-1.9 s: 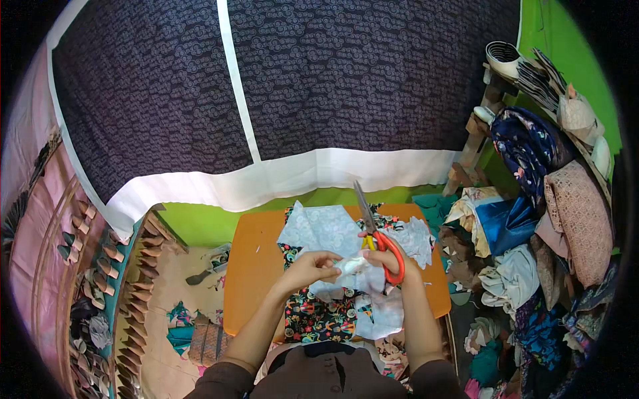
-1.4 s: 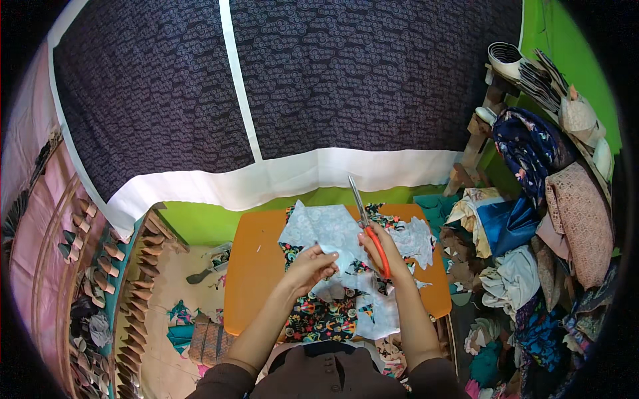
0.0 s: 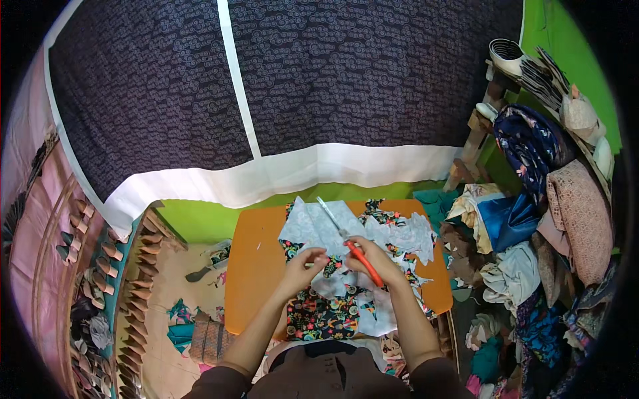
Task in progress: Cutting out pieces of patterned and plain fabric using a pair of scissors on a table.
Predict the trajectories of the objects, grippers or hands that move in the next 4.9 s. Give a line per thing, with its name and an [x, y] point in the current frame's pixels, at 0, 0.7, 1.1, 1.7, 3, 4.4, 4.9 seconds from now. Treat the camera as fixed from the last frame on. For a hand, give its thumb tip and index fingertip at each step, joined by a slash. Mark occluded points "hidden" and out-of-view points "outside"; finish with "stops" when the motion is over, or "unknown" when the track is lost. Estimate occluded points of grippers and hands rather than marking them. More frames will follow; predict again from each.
scissors with red and yellow handles: [348, 241] [356, 256] [342, 265] [343, 266] [348, 264] [372, 242] [360, 230]
small pale blue fabric piece: [335, 277] [318, 256] [321, 247] [321, 246] [324, 247] [340, 274] [339, 272]
left hand: [329, 266]/[328, 258] [319, 242]/[321, 242] [322, 235]/[322, 234] [325, 234]/[325, 236] [330, 236]/[329, 243] [332, 267]/[331, 269] [334, 263]/[336, 264]
right hand: [349, 260]/[349, 240] [345, 270]/[343, 252] [338, 283]/[332, 264] [339, 282]/[336, 267] [352, 275]/[339, 268] [358, 262]/[360, 244] [350, 247]/[353, 232]

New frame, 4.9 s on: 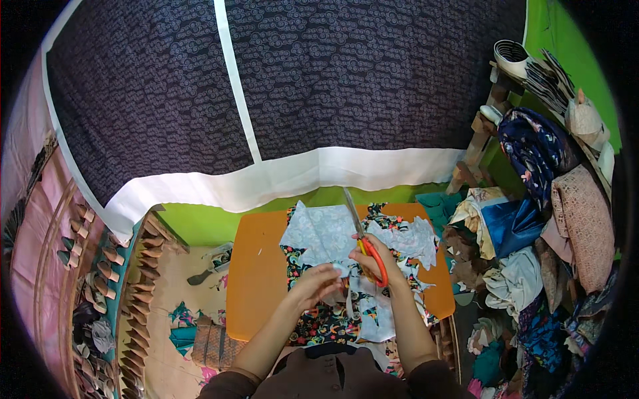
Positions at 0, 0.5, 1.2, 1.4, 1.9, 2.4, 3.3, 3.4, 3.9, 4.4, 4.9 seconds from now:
scissors with red and yellow handles: [362, 237] [352, 248] [342, 280] [345, 278] [344, 278] [349, 278] [355, 285] [355, 285] [361, 290] stops
small pale blue fabric piece: [341, 279] [332, 282] [321, 253] [324, 253] [323, 256] [325, 255] [326, 253] [326, 253] [333, 255] [331, 253] [336, 255]
left hand: [337, 271]/[338, 272] [333, 268]/[331, 273] [325, 242]/[323, 250] [329, 245]/[324, 255] [330, 247]/[323, 257] [332, 250]/[323, 259] [332, 248]/[328, 251] [330, 248]/[328, 247] [334, 255]/[331, 253] [336, 257]/[333, 243] [342, 262]/[332, 239]
right hand: [352, 255]/[356, 239] [338, 262]/[344, 249] [344, 292]/[332, 280] [346, 289]/[334, 277] [345, 285]/[336, 279] [355, 288]/[340, 282] [359, 298]/[351, 290] [358, 299]/[350, 290] [370, 302]/[353, 294] [372, 305]/[356, 298] [377, 304]/[355, 300]

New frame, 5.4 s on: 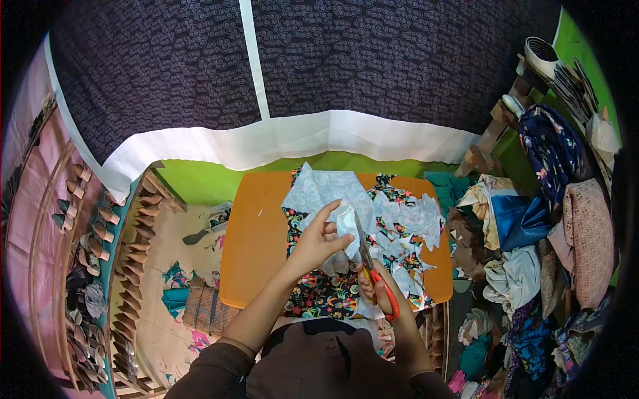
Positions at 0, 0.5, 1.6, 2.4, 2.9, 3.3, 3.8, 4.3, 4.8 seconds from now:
left hand: [352, 236]/[340, 202] [350, 241]/[339, 204] [349, 232]/[332, 242] [345, 228]/[340, 231] [348, 236]/[347, 235] [348, 235]/[346, 236] [350, 240]/[339, 246] [346, 230]/[342, 236] [347, 235]/[344, 238]
right hand: [382, 281]/[357, 270] [377, 278]/[356, 269] [366, 279]/[352, 270] [362, 278]/[352, 272] [368, 280]/[350, 270] [371, 277]/[350, 271] [368, 274]/[350, 271] stops

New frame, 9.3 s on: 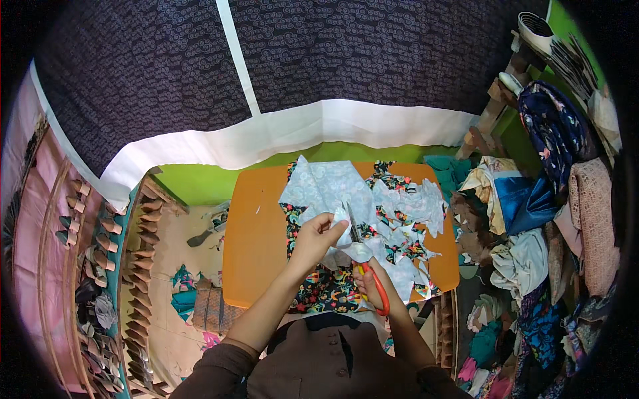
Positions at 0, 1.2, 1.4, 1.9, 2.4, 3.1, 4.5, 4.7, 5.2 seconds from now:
small pale blue fabric piece: [341, 224] [338, 226] [339, 226] [339, 228] [340, 233] [332, 245] [322, 250] stops
ragged pale blue fabric offcut: hidden hidden hidden hidden hidden [352, 262] [360, 254] [369, 251] [419, 272]
left hand: [343, 220]/[343, 227] [341, 224]/[339, 229] [343, 226]/[340, 231] [342, 229]/[339, 234] [343, 226]/[341, 231] [341, 239]/[337, 245] [353, 238]/[354, 248] [361, 241]/[367, 246] [403, 251]/[407, 258]
right hand: [362, 270]/[353, 262] [359, 271]/[351, 261] [362, 273]/[352, 260] [363, 273]/[352, 259] [358, 275]/[354, 258] [358, 279]/[355, 261] [375, 272]/[380, 262] [390, 271]/[380, 269] [433, 256]/[428, 250]

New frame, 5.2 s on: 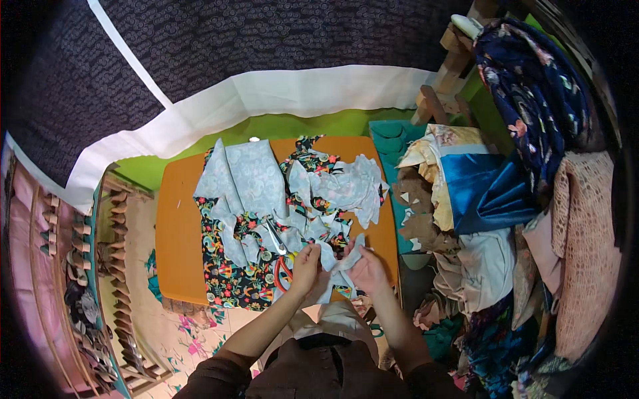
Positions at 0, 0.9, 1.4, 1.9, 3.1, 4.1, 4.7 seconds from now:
scissors with red and yellow handles: [284, 253] [284, 253] [284, 253] [284, 253] [285, 255] [303, 230] [280, 211]
small pale blue fabric piece: [236, 243] [236, 243] [236, 246] [233, 256] [241, 245] [215, 169] [186, 120]
left hand: [316, 244]/[321, 250] [259, 234]/[252, 224] [224, 242]/[224, 235] [225, 235]/[240, 233] [242, 252]/[249, 244] [236, 188]/[228, 162] [213, 147]/[204, 117]
right hand: [359, 247]/[353, 240] [308, 217]/[309, 205] [234, 232]/[244, 233] [236, 257]/[232, 234] [293, 267]/[294, 248] [289, 259]/[296, 225] [264, 241]/[260, 192]

